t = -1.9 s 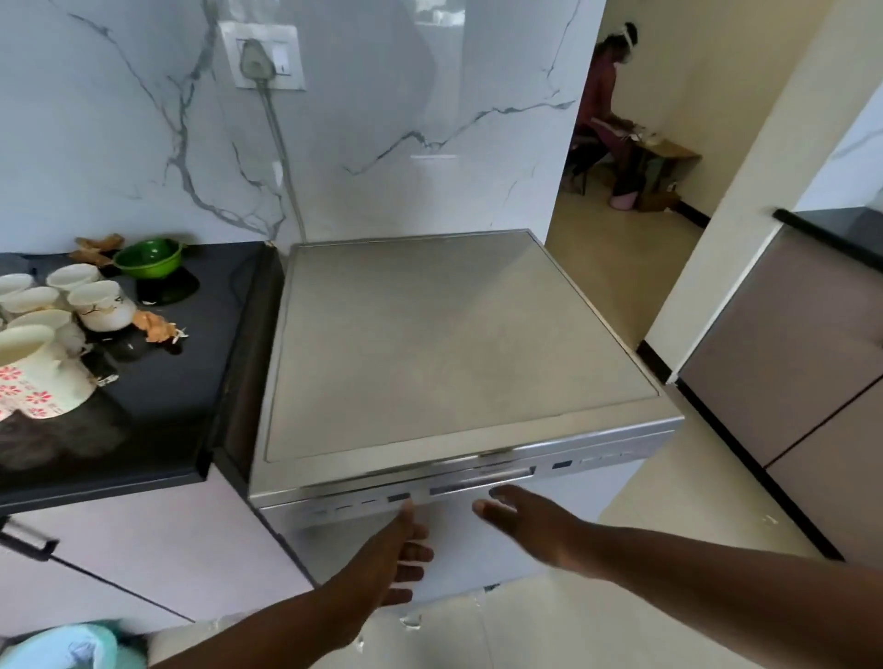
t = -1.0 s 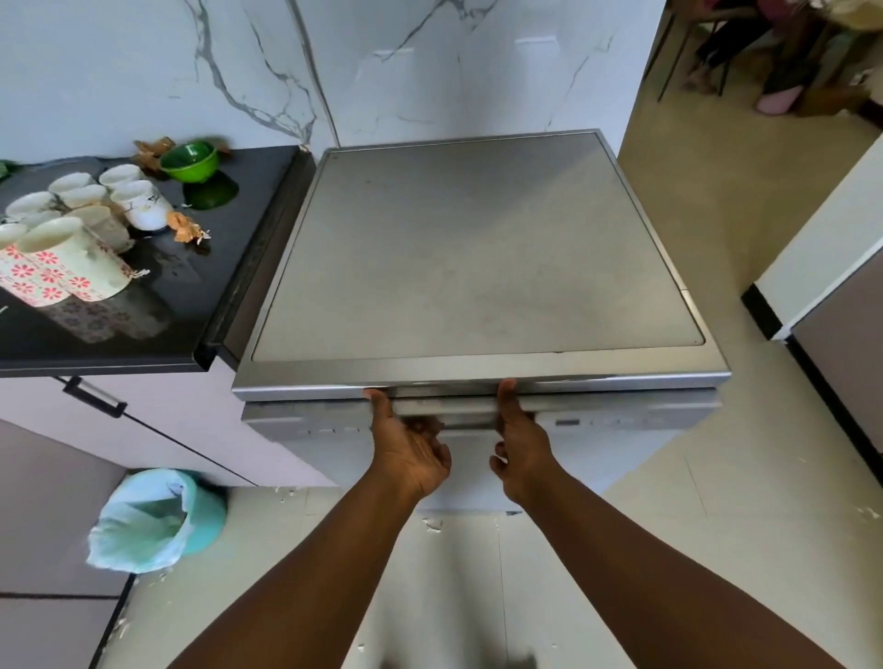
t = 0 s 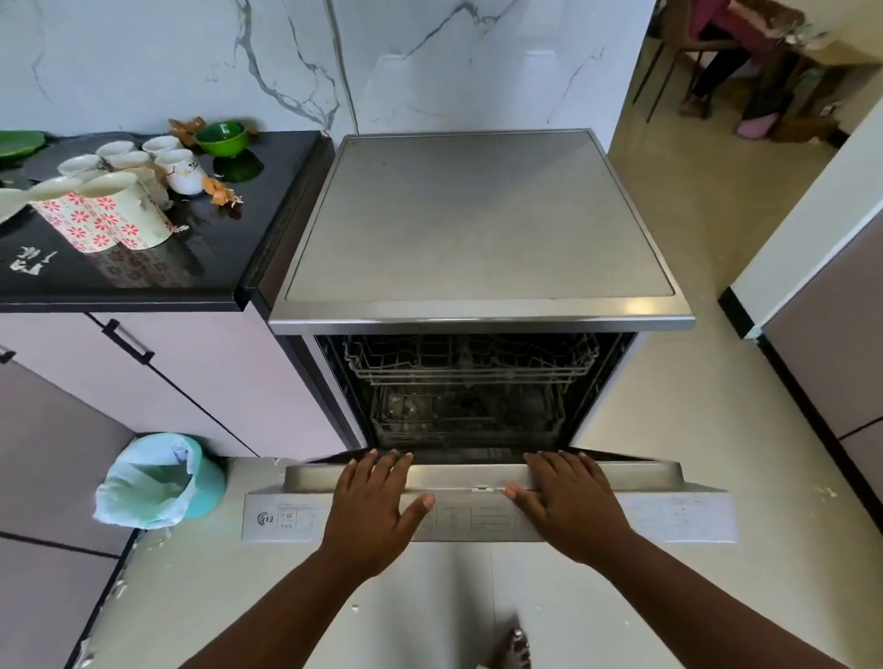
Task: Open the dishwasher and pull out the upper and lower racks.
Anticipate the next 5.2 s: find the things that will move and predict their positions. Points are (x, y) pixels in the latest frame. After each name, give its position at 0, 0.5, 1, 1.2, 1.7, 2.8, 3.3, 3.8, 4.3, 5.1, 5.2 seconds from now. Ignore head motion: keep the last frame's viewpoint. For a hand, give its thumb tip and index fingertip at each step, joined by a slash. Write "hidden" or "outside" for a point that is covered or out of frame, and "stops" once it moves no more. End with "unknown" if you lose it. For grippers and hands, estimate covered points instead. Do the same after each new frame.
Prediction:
dishwasher door: (486, 499) (479, 589) (476, 589) (472, 576) (474, 590) (479, 620) stops
lower wire dish rack: (466, 411) (466, 411) (466, 411) (466, 411) (466, 411) (467, 397) (469, 424) (473, 517) (473, 556) stops
left hand: (426, 490)/(408, 460) outside outside outside outside (422, 461)/(413, 422) (417, 497)/(411, 493) (408, 653)/(398, 622) outside/(403, 649) (439, 406)/(419, 375) (440, 402)/(415, 392)
right hand: (514, 481)/(524, 457) outside outside outside outside (492, 456)/(503, 429) (500, 489)/(508, 491) (514, 641)/(511, 641) outside (497, 384)/(512, 377) (502, 384)/(518, 395)

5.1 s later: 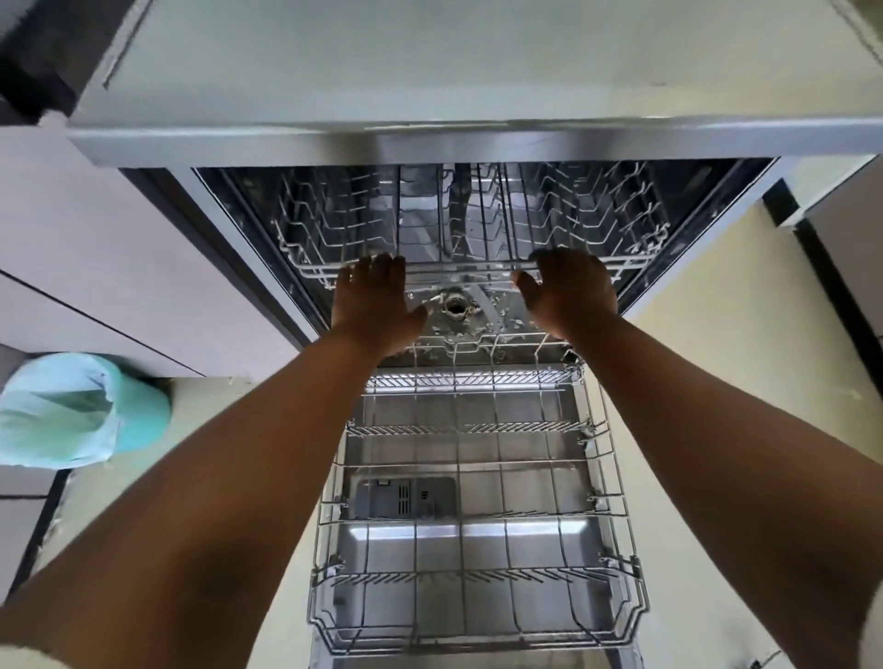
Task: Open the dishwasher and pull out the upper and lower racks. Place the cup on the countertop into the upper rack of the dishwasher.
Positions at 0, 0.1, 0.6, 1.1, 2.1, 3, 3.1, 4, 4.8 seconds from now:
upper wire dish rack: (469, 221) (469, 233) (475, 345) (484, 455) (445, 434) stops
red-flowered mug: hidden hidden hidden outside outside outside outside outside (2, 322)
left hand: (427, 305)/(396, 261) (429, 299)/(391, 285) (402, 498)/(377, 455) outside/(385, 626) outside outside outside outside outside
right hand: (516, 269)/(536, 260) (526, 268)/(546, 287) (570, 499)/(593, 534) outside outside/(16, 598) outside outside outside outside

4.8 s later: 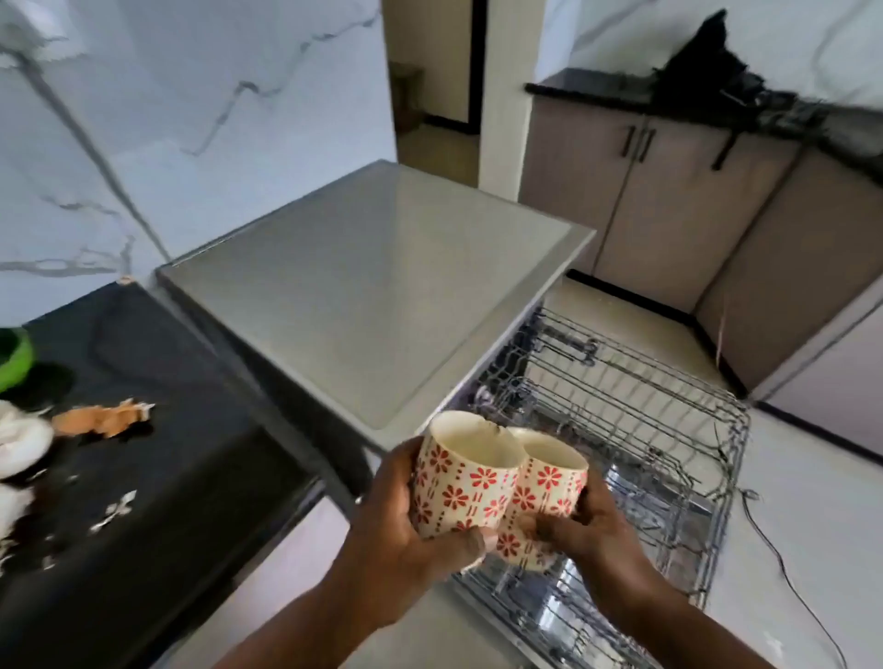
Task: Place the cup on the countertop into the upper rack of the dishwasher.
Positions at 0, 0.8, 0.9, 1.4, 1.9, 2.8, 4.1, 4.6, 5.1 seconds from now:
red-flowered mug: (465, 477) (570, 558) (567, 562) (560, 563) (567, 564) hidden hidden hidden (572, 559)
red-flowered mug: (542, 499) (625, 606) (621, 606) (608, 609) (616, 599) hidden hidden hidden (618, 592)
small floral teacup: outside outside outside outside outside outside outside (101, 438) (528, 411)
small white teacup: outside outside outside outside outside outside outside (158, 443) (565, 450)
left hand: (486, 548)/(447, 448) (618, 530)/(573, 541) (614, 533)/(568, 543) (591, 526)/(555, 544) (596, 513)/(554, 523) (379, 468)/(336, 434) outside (70, 454)/(49, 400) (560, 411)/(526, 398)
right hand: (520, 546)/(535, 464) (635, 551)/(619, 588) (628, 550)/(615, 588) (604, 550)/(596, 593) (616, 519)/(632, 570) (389, 493)/(383, 428) outside (162, 420)/(156, 424) (563, 423)/(546, 442)

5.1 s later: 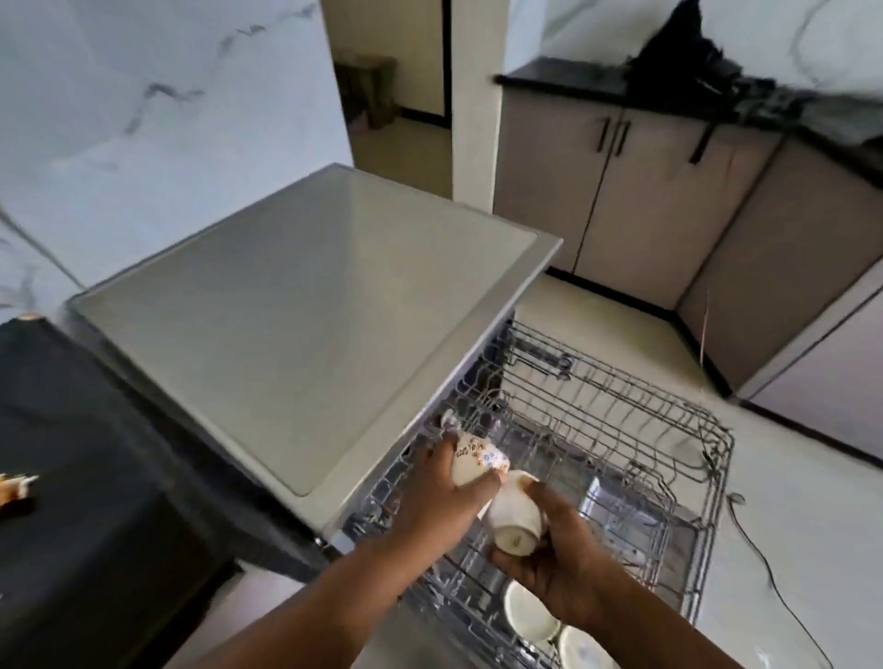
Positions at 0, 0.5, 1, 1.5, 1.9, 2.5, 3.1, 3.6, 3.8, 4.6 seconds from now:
small floral teacup: (477, 462) (466, 499) (449, 522) (451, 522) hidden hidden hidden hidden hidden hidden
small white teacup: (515, 515) (481, 538) (472, 559) (481, 568) stops
small floral teacup: outside outside outside outside outside outside outside outside outside (489, 480)
small white teacup: outside outside outside outside outside outside outside outside outside (550, 456)
left hand: (507, 471)/(475, 447) (481, 509)/(441, 477) (461, 533)/(434, 505) (464, 514)/(436, 500) (470, 477)/(473, 465) outside outside outside outside (518, 491)/(471, 462)
right hand: (513, 481)/(496, 500) (461, 543)/(497, 535) (457, 562)/(488, 541) (474, 533)/(502, 526) (458, 490)/(454, 434) outside outside outside outside (550, 434)/(530, 443)

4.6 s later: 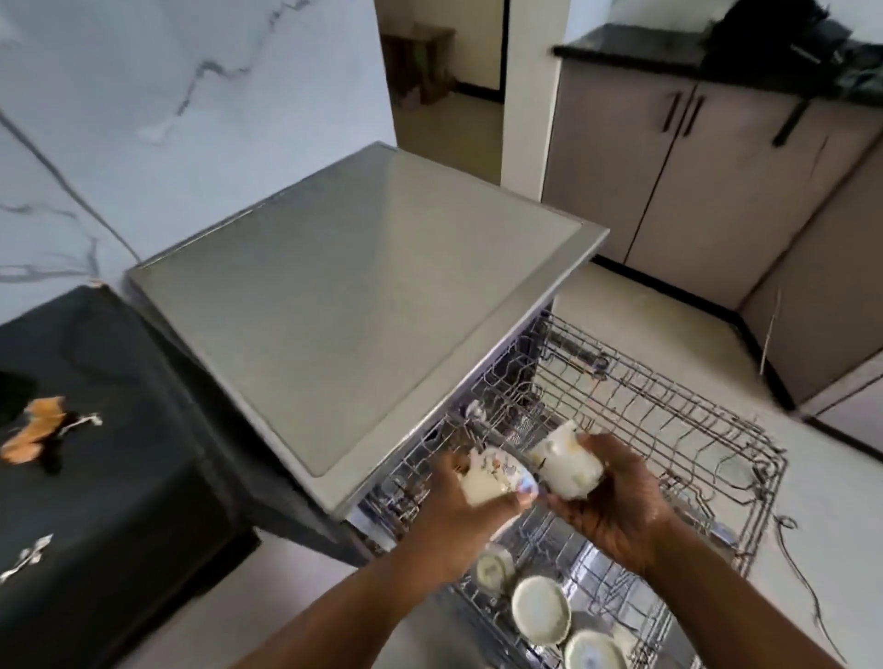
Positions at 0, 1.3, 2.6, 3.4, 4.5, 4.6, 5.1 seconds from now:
small floral teacup: (498, 481) (433, 482) (419, 486) stops
small white teacup: (567, 462) (457, 452) (469, 449) stops
left hand: (527, 497)/(482, 461) (429, 491)/(419, 462) (480, 506)/(455, 465) (222, 524)/(188, 458) outside outside outside
right hand: (568, 440)/(548, 446) (459, 474)/(460, 443) (477, 475)/(465, 414) (230, 541)/(231, 442) outside outside outside

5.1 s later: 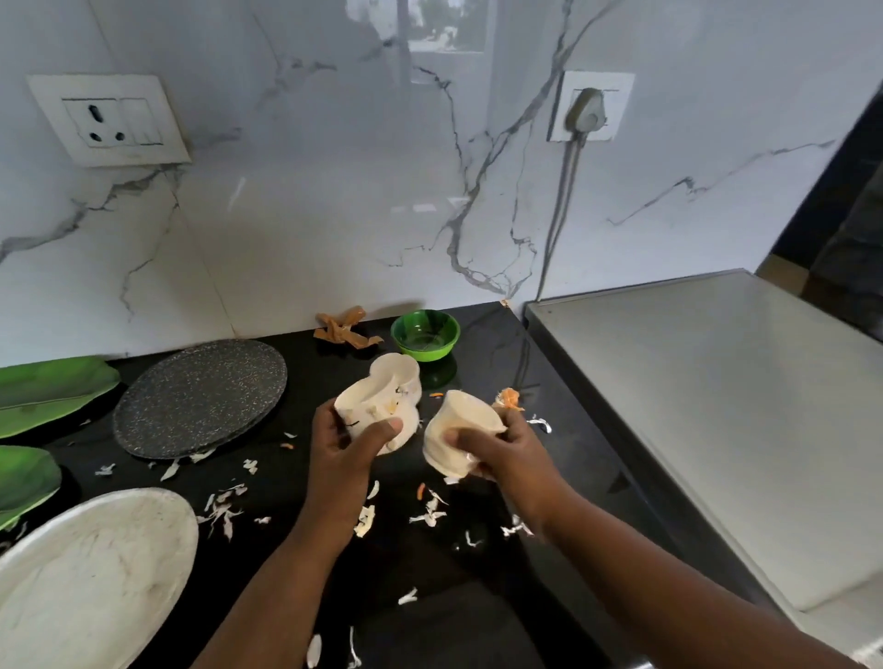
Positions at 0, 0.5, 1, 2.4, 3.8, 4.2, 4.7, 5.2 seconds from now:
small white teacup with dark motif: (375, 411) outside outside outside outside outside hidden hidden
small orange-stained teacup: (462, 432) outside outside outside outside outside hidden hidden
left hand: (407, 422)/(372, 392) (882, 509)/(810, 464) outside outside outside outside (867, 578)/(777, 491) (445, 441)/(380, 393)
right hand: (444, 440)/(466, 416) outside outside outside outside outside (821, 555)/(792, 507) (470, 476)/(485, 402)

